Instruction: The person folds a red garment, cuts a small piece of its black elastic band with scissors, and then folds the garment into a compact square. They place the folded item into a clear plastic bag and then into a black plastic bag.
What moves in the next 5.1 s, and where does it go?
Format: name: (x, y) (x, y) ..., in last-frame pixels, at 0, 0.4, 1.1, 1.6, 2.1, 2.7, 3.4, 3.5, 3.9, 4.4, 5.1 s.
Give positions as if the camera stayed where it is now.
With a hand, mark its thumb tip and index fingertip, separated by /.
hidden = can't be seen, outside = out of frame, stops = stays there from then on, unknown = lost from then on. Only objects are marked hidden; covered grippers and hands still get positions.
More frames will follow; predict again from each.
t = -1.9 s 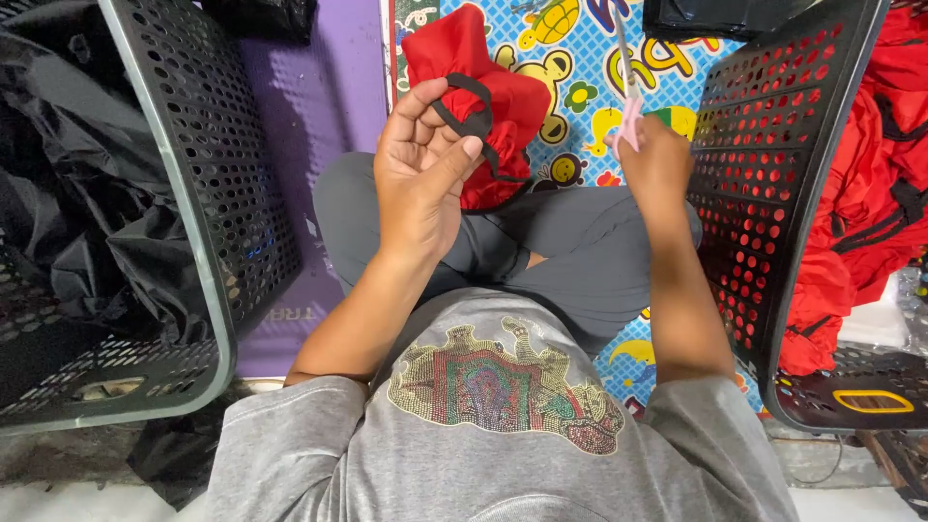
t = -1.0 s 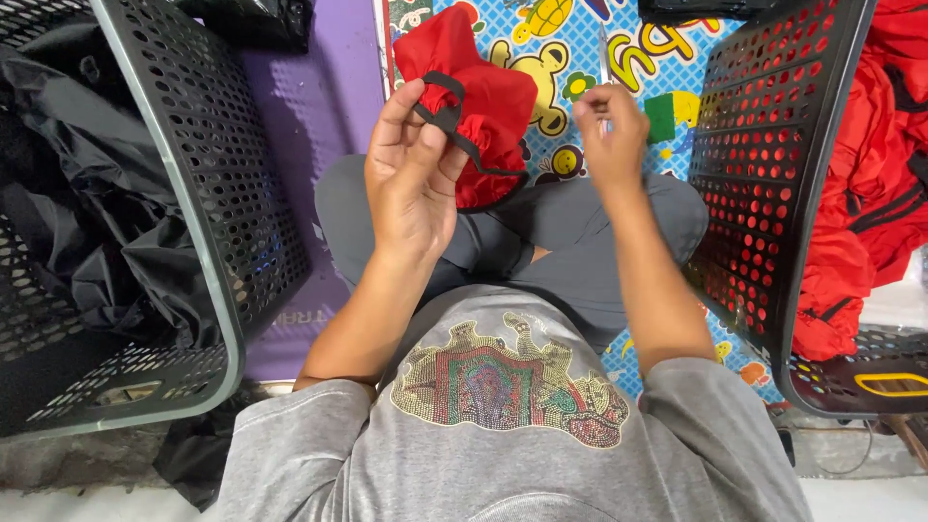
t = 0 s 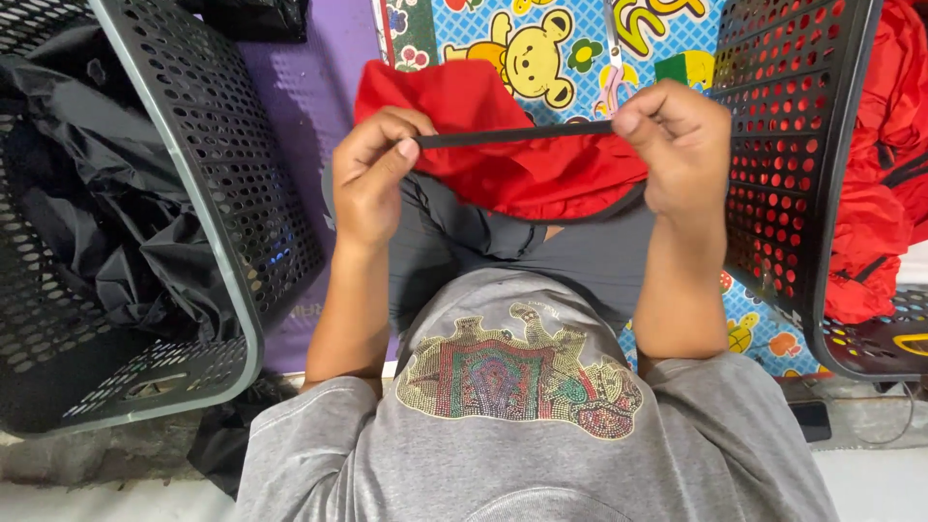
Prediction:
red garment with black elastic band: (493, 145) (515, 169) (503, 162) (516, 117) (512, 115) (517, 176) (516, 123) (497, 84) (515, 104) (514, 117) (530, 126)
left hand: (411, 151)/(414, 149) (423, 159)/(414, 165) (443, 164)/(426, 169) (423, 146)/(423, 123) (363, 157)/(349, 119) (404, 155)/(409, 159) (491, 173)/(480, 111) (534, 184)/(529, 120) (443, 146)/(435, 152) (377, 148)/(398, 167) (517, 166)/(523, 112)
right hand: (623, 119)/(625, 122) (624, 118)/(629, 126) (605, 131)/(610, 132) (644, 117)/(649, 119) (693, 138)/(696, 155) (651, 156)/(646, 163) (573, 166)/(575, 153) (545, 174)/(545, 153) (627, 127)/(627, 123) (663, 128)/(638, 143) (558, 151)/(572, 148)

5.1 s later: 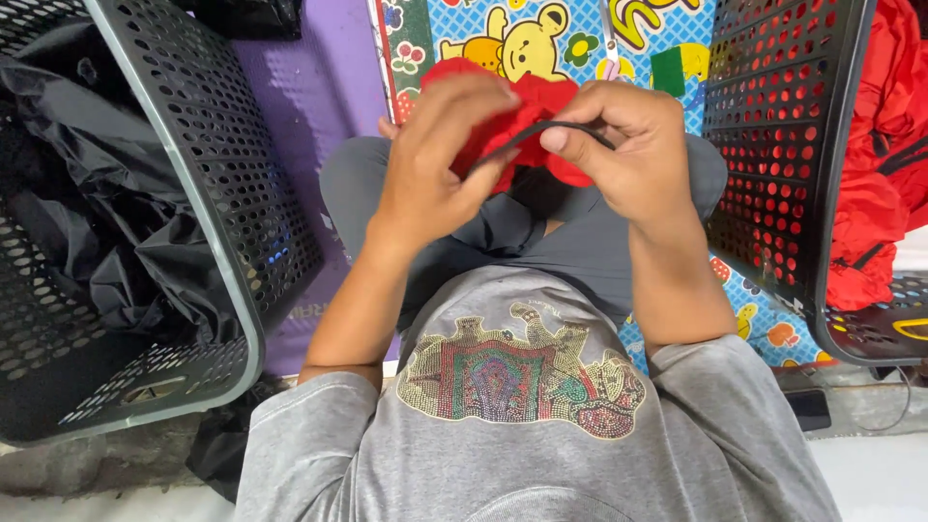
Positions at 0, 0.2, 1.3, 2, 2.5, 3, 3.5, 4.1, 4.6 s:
red garment with black elastic band: (519, 116) (534, 134) (544, 87) (502, 87) (493, 82) (473, 99) (470, 160) (488, 126) (494, 129)
left hand: (507, 158)/(511, 102) (463, 132)/(474, 144) (504, 149)/(488, 101) (332, 113)/(327, 123) (240, 110)/(221, 134) (224, 131)/(204, 137) (368, 131)/(347, 80) (452, 125)/(435, 125) (476, 159)/(483, 124)
right hand: (548, 141)/(563, 138) (605, 109)/(596, 121) (624, 93)/(635, 86) (665, 91)/(677, 94) (679, 92)/(695, 86) (645, 81)/(676, 87) (539, 132)/(581, 107) (535, 154)/(546, 138) (549, 137)/(545, 130)

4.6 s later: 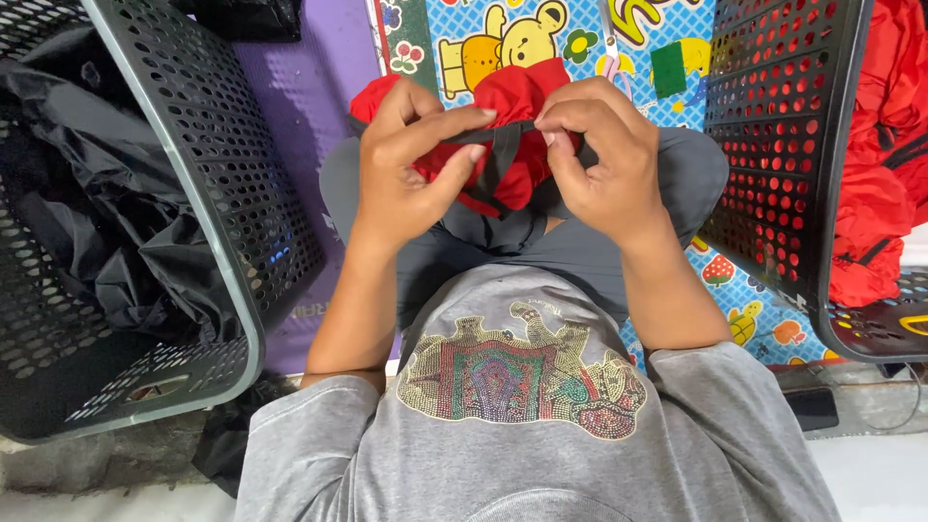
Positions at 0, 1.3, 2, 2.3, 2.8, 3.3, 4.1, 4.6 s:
left hand: (475, 154)/(482, 118) (473, 145)/(458, 128) (470, 146)/(455, 126) (474, 145)/(471, 136) (496, 163)/(472, 129) (489, 171)/(469, 133) (489, 170)/(471, 137) (490, 164)/(473, 124)
right hand: (549, 131)/(544, 124) (504, 148)/(504, 145) (521, 143)/(520, 148) (511, 155)/(512, 145) (524, 132)/(516, 137) (523, 145)/(520, 142) (510, 155)/(514, 148) (512, 158)/(516, 137)

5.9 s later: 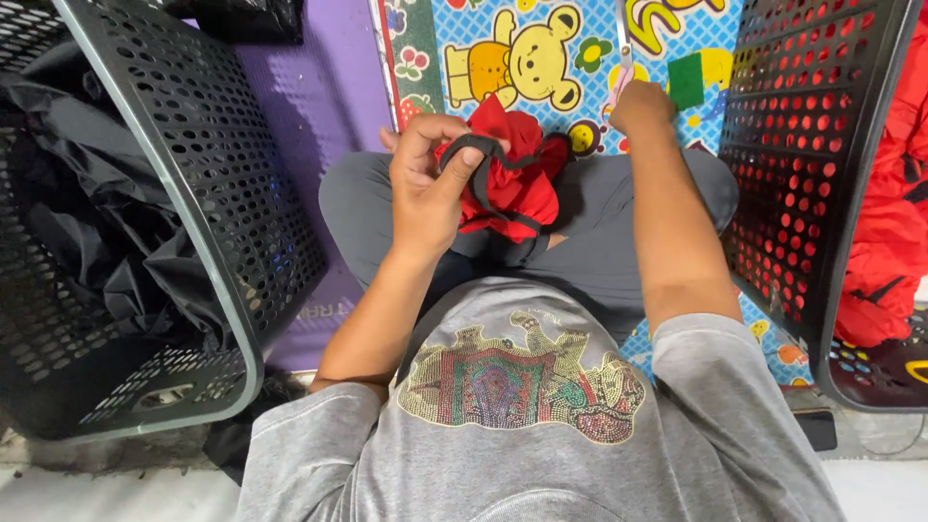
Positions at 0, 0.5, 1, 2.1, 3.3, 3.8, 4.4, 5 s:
red garment with black elastic band: (510, 171) (506, 163) (480, 174) (487, 221) (492, 226) (494, 234) (495, 234) (497, 227)
pink-handled scissors: (626, 55) (623, 36) (569, 143) (552, 192) (554, 192) (557, 188) (554, 189) (594, 172)
left hand: (480, 153)/(465, 140) (462, 151)/(450, 134) (445, 144)/(436, 132) (446, 168)/(449, 149) (449, 168)/(457, 148) (449, 176)/(456, 149) (464, 186)/(467, 158) (455, 179)/(465, 160)
right hand: (618, 116)/(633, 106) (613, 88)/(625, 91) (568, 229)/(581, 183) (577, 234)/(584, 211) (584, 234)/(587, 213) (587, 229)/(591, 206) (579, 237)/(588, 209) (588, 234)/(607, 209)

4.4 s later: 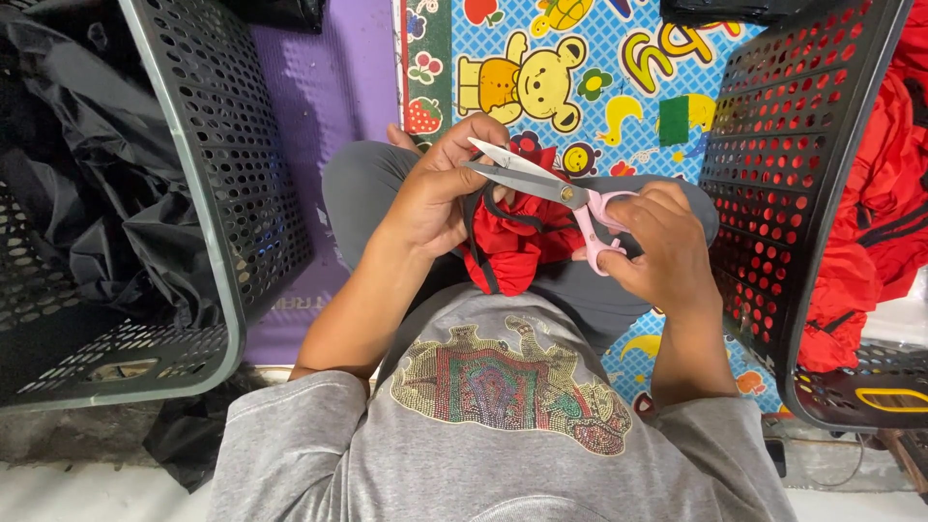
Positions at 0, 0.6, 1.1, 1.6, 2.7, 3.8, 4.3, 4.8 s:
red garment with black elastic band: (518, 220) (522, 212) (521, 197) (517, 159) (507, 172) (515, 114) (528, 117) (543, 139)
pink-handled scissors: (568, 193) (606, 182) (649, 79) (656, 86) (665, 89) stops
left hand: (497, 170)/(500, 148) (492, 161)/(500, 148) (484, 148)/(501, 126) (476, 143)/(487, 118) (469, 174)/(521, 139) outside unknown
right hand: (587, 240)/(600, 213) (596, 237)/(618, 213) (640, 140)/(650, 128) (638, 128)/(666, 120) (521, 197)/(522, 166) (789, 202)/(801, 167) (807, 198)/(815, 171) (734, 213)/(741, 192)

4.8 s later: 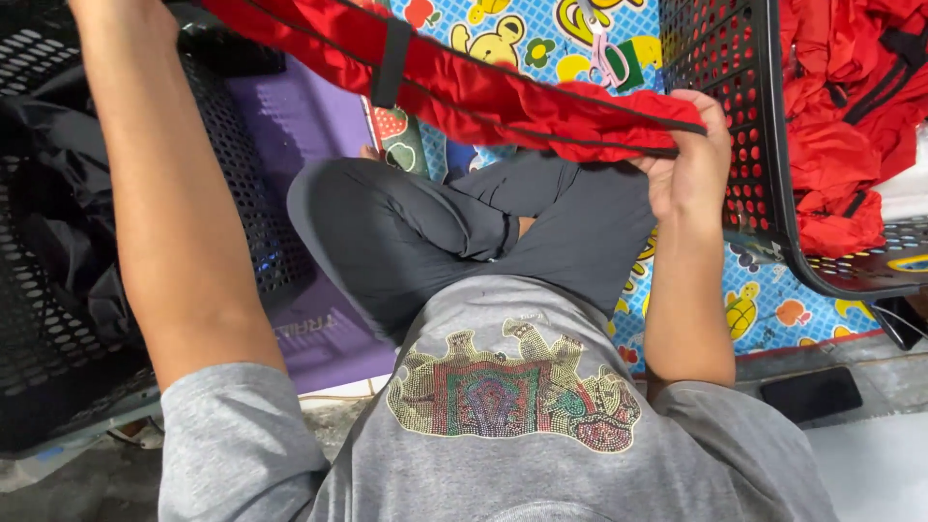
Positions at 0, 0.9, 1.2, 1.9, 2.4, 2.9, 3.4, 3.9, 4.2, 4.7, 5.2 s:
red garment with black elastic band: (457, 90) (470, 64) (467, 56) (462, 37) (478, 32) (464, 40) (461, 27) outside outside outside (436, 4)
left hand: outside (285, 31)/(312, 28) (385, 67)/(406, 76) (403, 36)/(406, 43) (383, 18)/(366, 3) (392, 33)/(368, 10) (395, 21)/outside outside (370, 9)/outside (357, 20)/outside outside
right hand: (672, 116)/(678, 94) (604, 126)/(610, 96) (575, 116)/(587, 92) (583, 97)/(611, 69) (593, 109)/(615, 79) (574, 120)/(593, 75) (577, 90)/(597, 51) outside (554, 51)/(579, 22) (574, 52)/(576, 32) (585, 60)/(604, 46)

